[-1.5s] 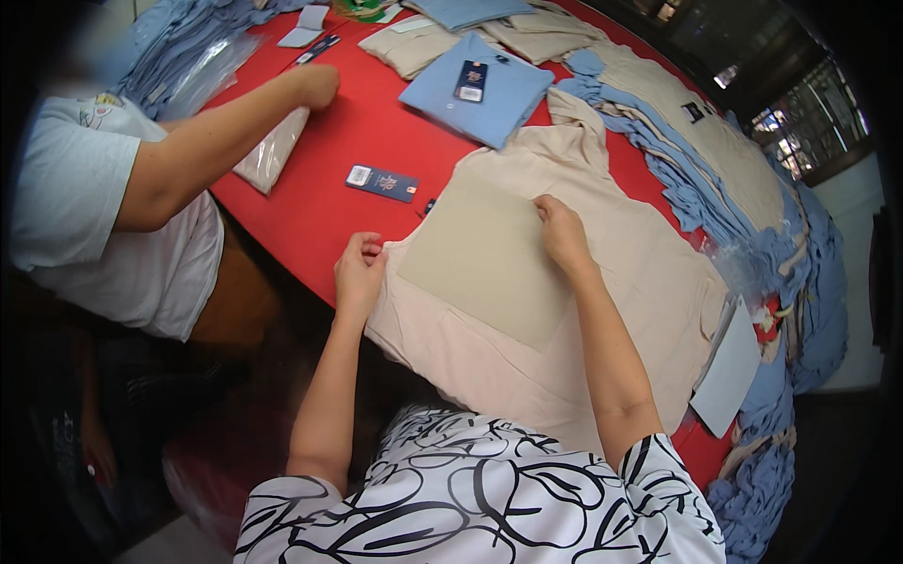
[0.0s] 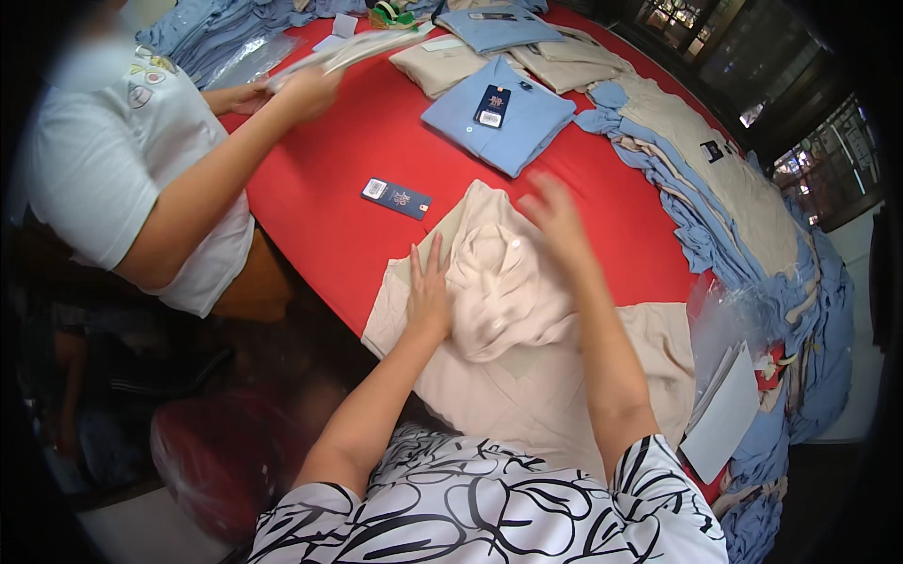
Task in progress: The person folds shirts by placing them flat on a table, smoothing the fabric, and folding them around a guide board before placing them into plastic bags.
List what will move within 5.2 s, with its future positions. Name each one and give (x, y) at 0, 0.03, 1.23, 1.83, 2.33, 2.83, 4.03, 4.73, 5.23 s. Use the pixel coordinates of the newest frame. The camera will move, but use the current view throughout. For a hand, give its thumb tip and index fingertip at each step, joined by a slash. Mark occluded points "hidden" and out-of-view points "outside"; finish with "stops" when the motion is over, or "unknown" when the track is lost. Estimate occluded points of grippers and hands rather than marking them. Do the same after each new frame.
beige long-sleeved shirt with hang tag: (522, 338) (523, 338) (525, 338) (526, 341) (537, 352) stops
left hand: (462, 285)/(462, 247) (452, 281)/(456, 245) (447, 277)/(460, 235) (454, 275)/(457, 234) (445, 271)/(451, 239) (451, 288)/(448, 242) (453, 300)/(458, 275) (463, 307)/(470, 269) (463, 305)/(473, 273)
right hand: (535, 203)/(535, 179) (510, 223)/(513, 195) (493, 200)/(497, 205) (495, 189)/(494, 172) (687, 343)/(687, 326) (672, 400)/(686, 389) (555, 352)/(558, 337) (599, 304)/(612, 287) (595, 335)/(612, 329)

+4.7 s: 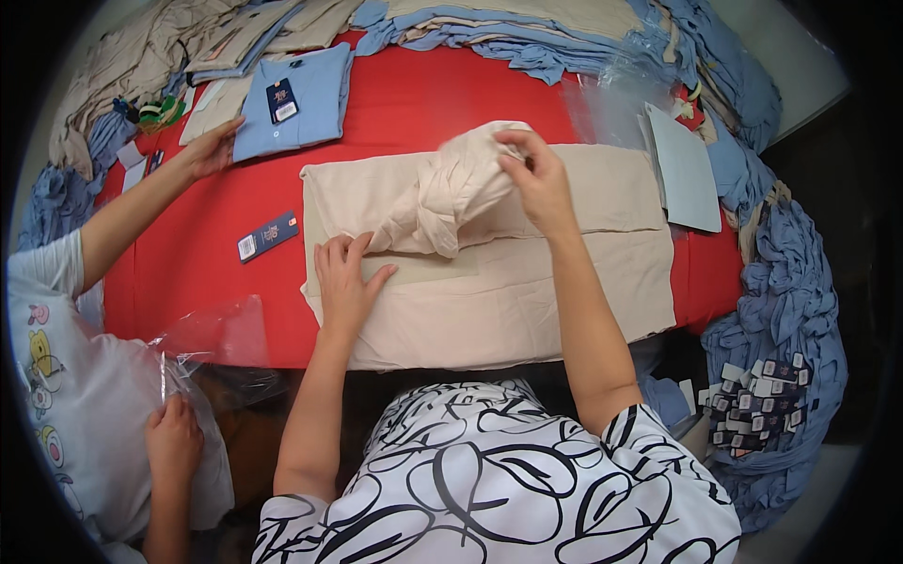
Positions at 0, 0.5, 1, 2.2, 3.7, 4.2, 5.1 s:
beige long-sleeved shirt with hang tag: (487, 254) (489, 256) (479, 258) (495, 211) (516, 205) (496, 204) (440, 179)
left hand: (392, 269)/(368, 235) (391, 267)/(373, 236) (368, 275)/(367, 236) (340, 217)/(337, 205) (321, 197)/(315, 179) (325, 197)/(321, 182) (341, 186)/(332, 181)
right hand: (493, 166)/(491, 144) (516, 195)/(526, 179) (488, 300)/(484, 281) (421, 252)/(408, 231) (619, 209)/(627, 187) (645, 172)/(642, 165) (434, 101)/(413, 105)

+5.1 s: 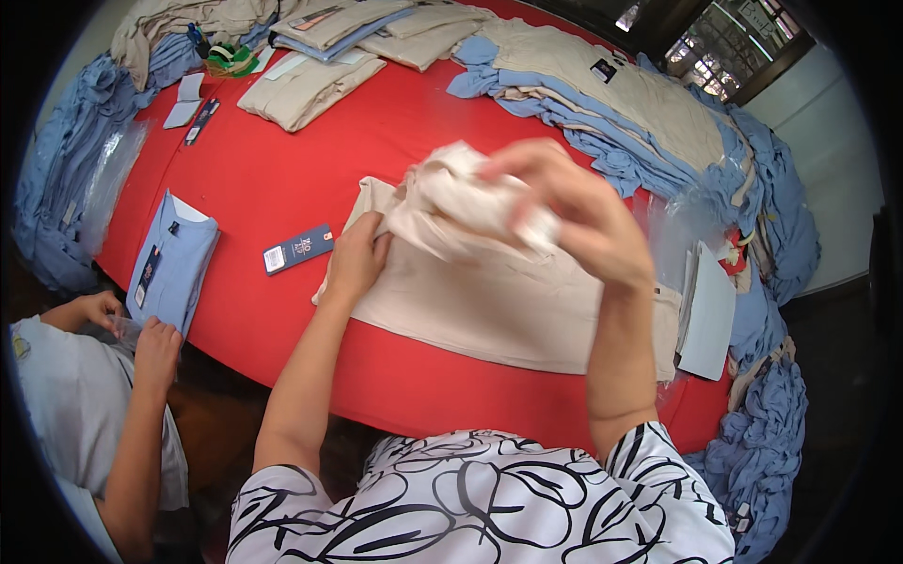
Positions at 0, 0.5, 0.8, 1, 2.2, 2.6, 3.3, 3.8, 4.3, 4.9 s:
beige long-sleeved shirt with hang tag: (494, 282) (509, 291) (514, 291) (521, 293) (517, 299) (519, 298) (498, 295) (497, 291) (416, 261) (488, 294)
left hand: (387, 233)/(380, 223) (385, 237)/(400, 217) (370, 234)/(385, 228) (364, 236)/(381, 236) (564, 354)/(578, 311) (566, 352)/(580, 314) outside (584, 356)/(595, 327) (364, 222)/(357, 206) (416, 295)/(406, 294)
right hand: (528, 222)/(506, 218) (572, 290)/(578, 280) (585, 290)/(582, 278) (567, 316)/(558, 306) (661, 351)/(666, 349) (672, 329)/(680, 324) (574, 335)/(578, 326) (603, 329)/(612, 321) (582, 336)/(574, 316) (520, 264)/(541, 231)

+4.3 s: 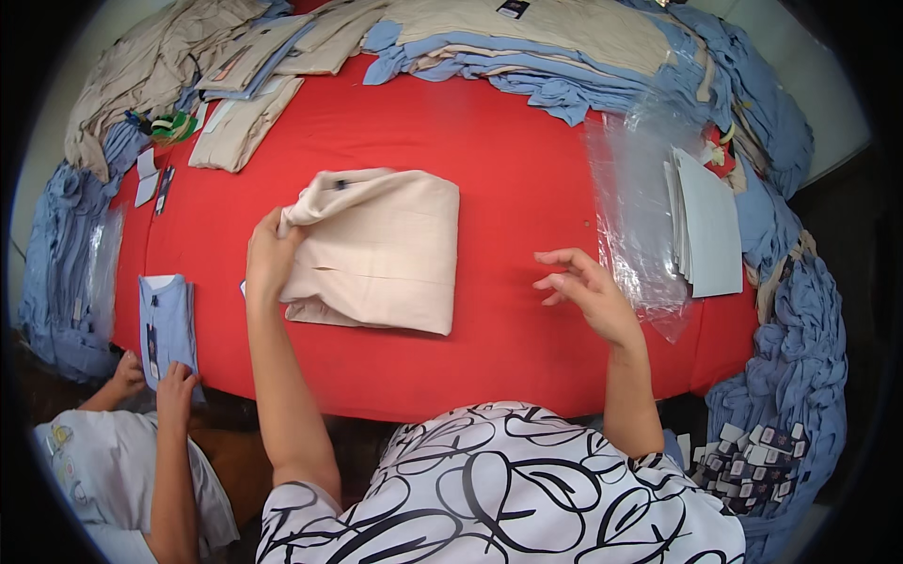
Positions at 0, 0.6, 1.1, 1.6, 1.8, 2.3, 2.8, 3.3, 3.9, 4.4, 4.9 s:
beige long-sleeved shirt with hang tag: (372, 251) (451, 262) (475, 231) (475, 226) (474, 227) (475, 222) (474, 224) (479, 229) (482, 278) stops
left hand: (311, 230)/(305, 218) (383, 283)/(376, 285) (413, 299)/(394, 297) (421, 286)/(415, 292) (433, 291)/(434, 296) (411, 246)/(415, 248) (433, 295)/(412, 297) (421, 278)/(405, 254) (420, 190)/(420, 185) (468, 299)/(460, 271) (570, 295)/(572, 268)
right hand: (550, 279)/(538, 261) (471, 223)/(485, 184) (454, 262)/(456, 211) (548, 281)/(551, 278) (537, 280)/(534, 278) (535, 250)/(536, 246) (530, 279)/(546, 282) (551, 270)/(555, 265) (543, 194)/(547, 191) (485, 285)/(492, 270) (641, 216)/(650, 212)

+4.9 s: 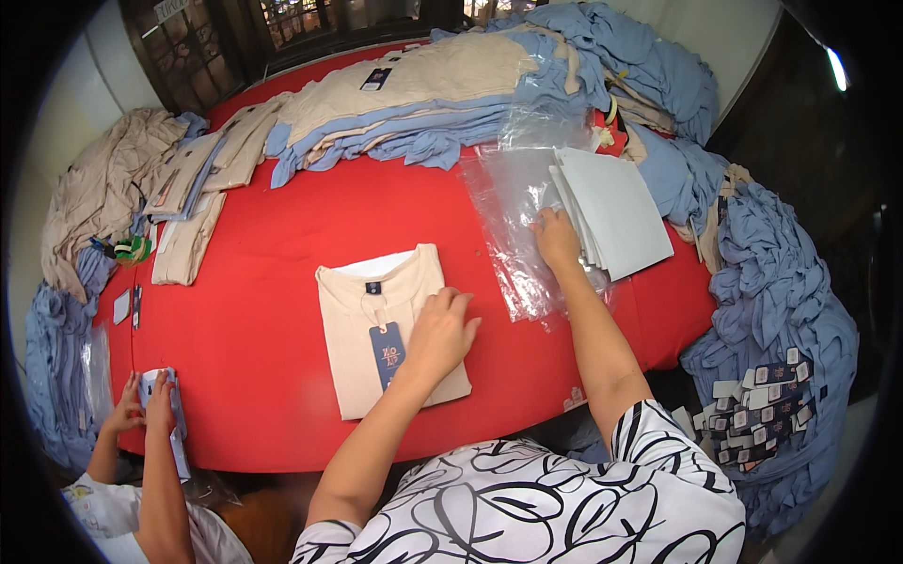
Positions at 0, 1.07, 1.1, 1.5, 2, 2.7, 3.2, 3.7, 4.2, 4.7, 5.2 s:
clear plastic bag: (525, 233) (516, 226) (506, 237) (516, 329) (479, 369) (462, 408) (480, 444) (470, 493) (404, 452) (400, 417) (407, 393)
left hand: (472, 321)/(467, 297) (438, 200)/(460, 204) (441, 201)/(457, 205) (479, 244)/(483, 249) (443, 300)/(443, 304) (410, 332)/(412, 339) (545, 484)/(531, 417) (435, 467)/(464, 459) (344, 417)/(349, 421) (351, 371)/(339, 351) (342, 360)/(336, 356)
right hand: (539, 224)/(547, 217) (493, 297)/(489, 290) (486, 325)/(482, 317) (505, 324)/(503, 295) (535, 279)/(545, 279) (545, 329)/(545, 336) (576, 402)/(565, 373) (578, 421)/(578, 392) (458, 389)/(454, 373) (471, 371)/(472, 368) (454, 316)/(457, 312)

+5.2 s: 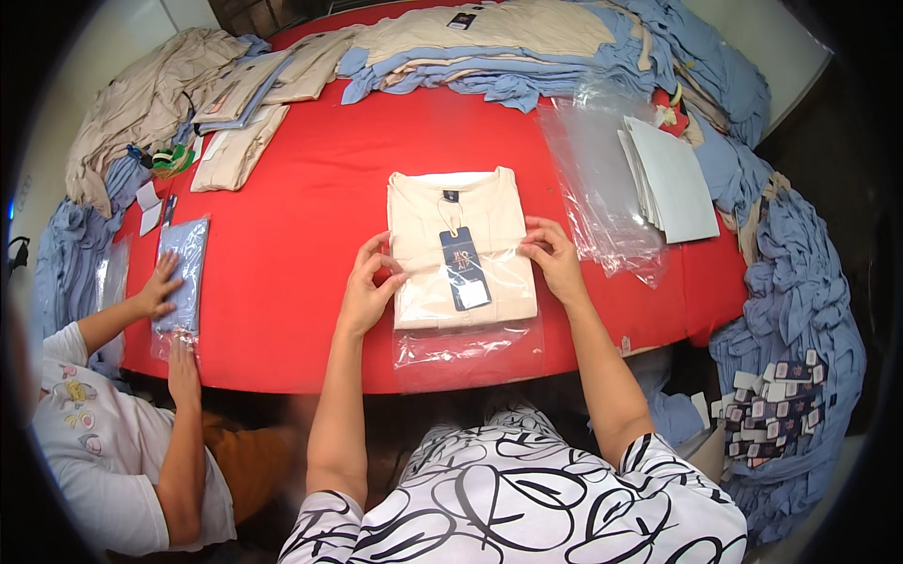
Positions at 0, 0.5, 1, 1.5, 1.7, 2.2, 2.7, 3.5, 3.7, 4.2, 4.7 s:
beige long-sleeved shirt with hang tag: (460, 248) (457, 251) (447, 264) (416, 254) (401, 268) (401, 236) (433, 182) stops
clear plastic bag: (466, 317) (463, 309) (445, 255) (416, 255) (432, 269) (429, 237) (445, 204) (446, 214) stops
left hand: (403, 275)/(397, 270) (404, 240)/(399, 234) (411, 152)/(397, 155) (505, 247)/(499, 241) (563, 284)/(564, 265) (462, 273)/(430, 237) (431, 271)/(431, 239) (430, 291)/(445, 259) (433, 288)/(448, 253) (441, 292)/(461, 257) (442, 306)/(464, 266)
right hand: (524, 247)/(528, 243) (507, 215)/(510, 208) (505, 171)/(504, 173) (511, 234)/(497, 240) (477, 260)/(463, 267) (480, 259)/(464, 242) (479, 260)/(460, 244) (456, 172)/(464, 142) (497, 198)/(495, 190) (404, 173)/(408, 135) (407, 171)/(416, 135)

